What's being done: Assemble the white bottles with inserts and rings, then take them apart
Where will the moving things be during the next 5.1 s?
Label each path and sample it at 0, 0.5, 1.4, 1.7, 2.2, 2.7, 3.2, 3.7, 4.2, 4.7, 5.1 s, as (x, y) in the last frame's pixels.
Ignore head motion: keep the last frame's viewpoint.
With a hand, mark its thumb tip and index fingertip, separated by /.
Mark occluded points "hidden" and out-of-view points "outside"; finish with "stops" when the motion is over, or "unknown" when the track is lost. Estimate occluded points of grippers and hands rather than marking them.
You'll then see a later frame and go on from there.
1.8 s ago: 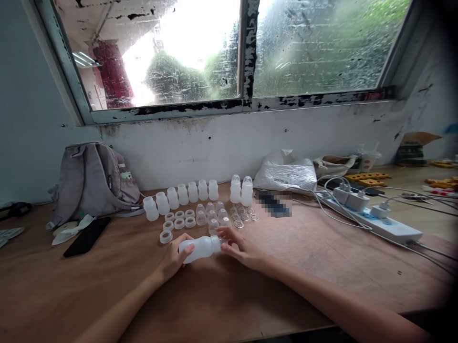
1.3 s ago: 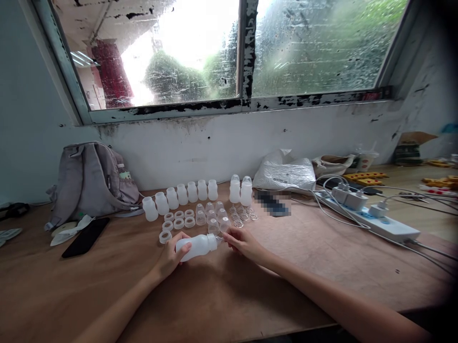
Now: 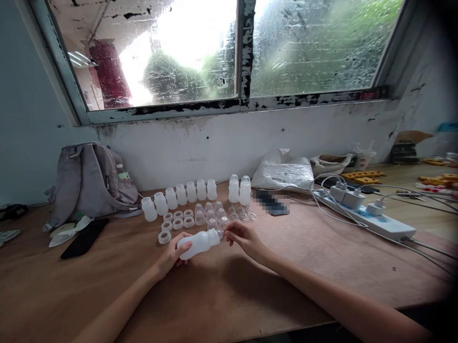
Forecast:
frosted white bottle: (193, 245) (194, 247) (198, 241) (210, 221) (223, 188) stops
white screw ring: (214, 237) (215, 237) (223, 246) (223, 245) (225, 244) (223, 246) (215, 246) (217, 250) (216, 252) (219, 253) (220, 252)
clear nipple insert: (223, 233) (222, 233) (223, 240) (222, 239) (225, 240) (223, 241) (219, 243) (219, 247) (220, 248) stops
left hand: (192, 241)/(195, 240) (187, 236)/(198, 244) (193, 240)/(197, 233) (210, 230)/(207, 216) (225, 252)/(229, 237) (222, 251)/(225, 246) (223, 252)/(220, 241) (219, 255)/(218, 247) (226, 259)/(219, 250) stops
right hand: (227, 232)/(226, 232) (228, 232)/(228, 234) (223, 237)/(219, 231) (218, 207)/(217, 208) (222, 178)/(221, 179) (222, 184)/(221, 184) (217, 232)/(216, 229) (220, 252)/(219, 244) (225, 250)/(220, 245) (228, 252)/(222, 247) (230, 248)/(223, 246)

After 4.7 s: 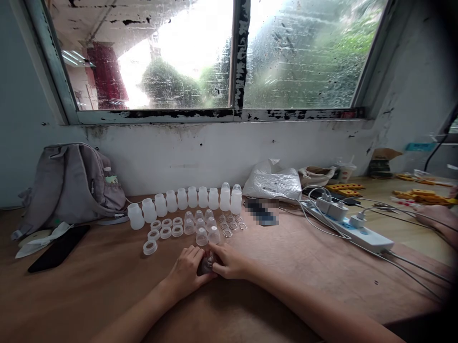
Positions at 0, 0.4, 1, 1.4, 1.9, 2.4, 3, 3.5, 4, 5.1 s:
white screw ring: (206, 266) (207, 265) (207, 265) (183, 252) (166, 244) (165, 244) (165, 245) (165, 244) (165, 245) hidden
clear nipple insert: (209, 262) (211, 261) (217, 262) (239, 231) (238, 234) (238, 232) (237, 232) (238, 232) (237, 231) (234, 230)
frosted white bottle: (225, 200) (225, 200) (225, 200) (225, 200) (225, 200) (225, 200) (225, 200) (225, 200) (225, 200) (221, 191)
left hand: (215, 274)/(207, 262) (214, 274)/(208, 261) (210, 275)/(208, 262) (185, 256)/(185, 246) (169, 246)/(167, 237) (168, 246)/(167, 233) (167, 246)/(171, 232) (167, 246)/(172, 233) (168, 246)/(173, 233) (175, 247)/(181, 232)
right hand: (216, 264)/(210, 259) (218, 261)/(211, 259) (224, 263)/(216, 258) (241, 235)/(237, 229) (238, 235)/(239, 230) (238, 233)/(238, 229) (238, 234)/(238, 229) (237, 234)/(237, 229) (236, 230)/(237, 227) (220, 186)/(222, 179)

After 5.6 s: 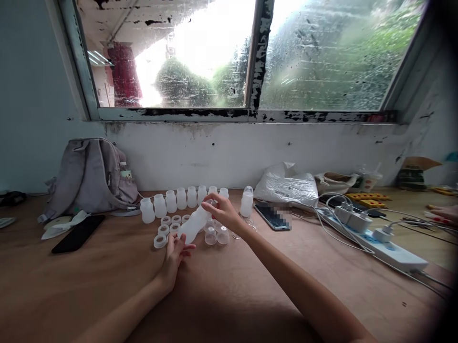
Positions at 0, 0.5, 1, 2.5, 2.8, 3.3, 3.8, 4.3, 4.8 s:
frosted white bottle: (193, 226) (190, 232) (196, 243) (193, 245) (191, 255) (187, 248) (189, 251) (190, 252) (182, 235)
clear dome cap: (210, 206) (207, 214) (211, 215) hidden hidden hidden hidden hidden hidden
white screw ring: (205, 212) (204, 219) (207, 223) (200, 223) (200, 226) (200, 224) (203, 228) (205, 226) (205, 242)
clear nipple insert: hidden hidden hidden (202, 216) (201, 216) (204, 215) (207, 218) (210, 216) (206, 234)
left hand: (183, 235)/(184, 235) (190, 238)/(187, 231) (191, 237)/(203, 252) (200, 253)/(197, 247) (190, 250)/(198, 264) (182, 239)/(194, 260) (186, 242)/(198, 263) (187, 244)/(200, 263) (188, 239)/(190, 232)
right hand: (204, 203)/(204, 204) (204, 205)/(206, 215) (210, 206)/(212, 216) (191, 218)/(200, 225) (189, 219)/(200, 229) (209, 210)/(205, 213) (208, 215)/(213, 220) (213, 214)/(211, 213) (209, 236)/(207, 235)

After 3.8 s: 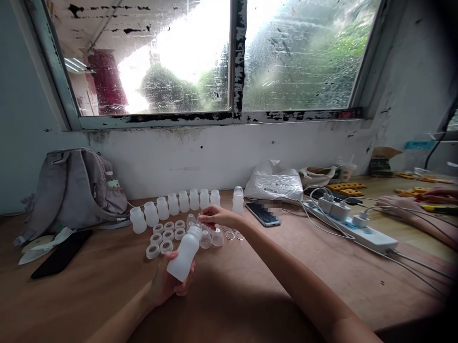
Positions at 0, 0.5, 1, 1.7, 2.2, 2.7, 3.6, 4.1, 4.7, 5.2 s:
frosted white bottle: (183, 258) (184, 259) (175, 242) (178, 240) (182, 241) (194, 215) (226, 203) stops
white screw ring: (195, 232) (196, 231) (198, 247) (201, 256) (201, 256) (201, 256) (201, 256) (201, 256) (200, 256) (196, 265)
clear nipple insert: (198, 222) (201, 220) (199, 239) (201, 250) (201, 250) (201, 250) (201, 250) (201, 250) (200, 251) (199, 262)
left hand: (179, 249)/(192, 270) (180, 251)/(194, 269) (180, 246)/(183, 239) (184, 247)/(184, 241) (186, 248)/(184, 239) (185, 245)/(184, 236) (190, 251)/(192, 251) (190, 253)/(192, 252) (200, 279)/(207, 259) (197, 271)/(197, 261)
right hand: (199, 219)/(205, 224) (204, 218)/(203, 217) (202, 240)/(200, 239) (203, 248)/(201, 248) (191, 225)/(190, 221) (204, 205)/(203, 206) (229, 199)/(227, 198) (230, 201)/(227, 194) (228, 200)/(225, 191) (210, 261)/(204, 259)

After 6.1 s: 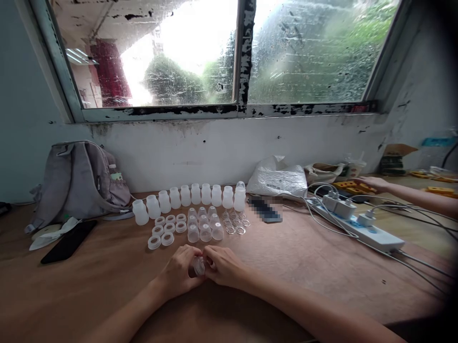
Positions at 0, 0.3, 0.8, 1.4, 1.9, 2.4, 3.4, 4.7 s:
white screw ring: (198, 267) (198, 265) (186, 250) (181, 242) (179, 238) stops
clear nipple insert: (203, 263) (210, 262) (244, 243) (251, 231) stops
frosted white bottle: (239, 200) (239, 200) (239, 200) (239, 200) (239, 200) (239, 200) (240, 193) (207, 257)
clear dome cap: (240, 186) (240, 186) (240, 186) (240, 186) (240, 186) (240, 186) (240, 182) (187, 252)
white screw ring with clear nipple: (240, 191) (240, 191) (240, 191) (240, 191) (240, 191) (240, 191) (241, 187) (194, 256)
left hand: (201, 273)/(203, 259) (201, 273)/(201, 257) (190, 255)/(190, 245) (183, 247)/(185, 235) (180, 242)/(178, 231) (180, 242)/(178, 230) (184, 243)/(186, 235) (193, 247)/(194, 248)
right hand: (208, 268)/(207, 264) (213, 262)/(209, 255) (246, 243)/(248, 241) (253, 233)/(252, 228) (250, 233)/(250, 226) (251, 232)/(250, 224) (239, 197)/(246, 191) (214, 267)/(207, 245)

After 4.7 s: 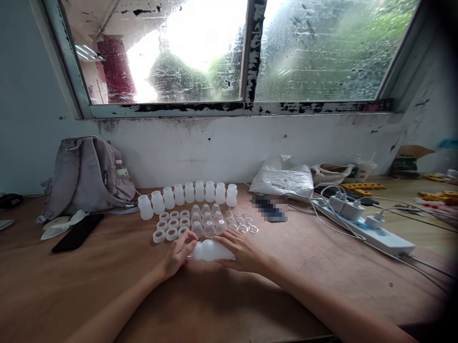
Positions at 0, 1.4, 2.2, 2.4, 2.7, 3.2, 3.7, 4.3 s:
frosted white bottle: (213, 251) (219, 261) (213, 256) (213, 253) (212, 254) (212, 248) (219, 239) (217, 252)
clear dome cap: (191, 247) (197, 237) stops
left hand: (197, 242)/(198, 243) (198, 254)/(205, 245) (191, 256)/(194, 253) (193, 256)/(193, 254) (189, 252)/(192, 251) (192, 256)/(194, 245) (201, 258)/(197, 244) (207, 265)/(202, 246)
right hand: (217, 263)/(211, 241) (216, 262)/(217, 259) (219, 257)/(212, 247) (219, 264)/(211, 245) (220, 260)/(213, 247) (224, 240)/(217, 237) (232, 248)/(231, 232) (227, 263)/(216, 245)

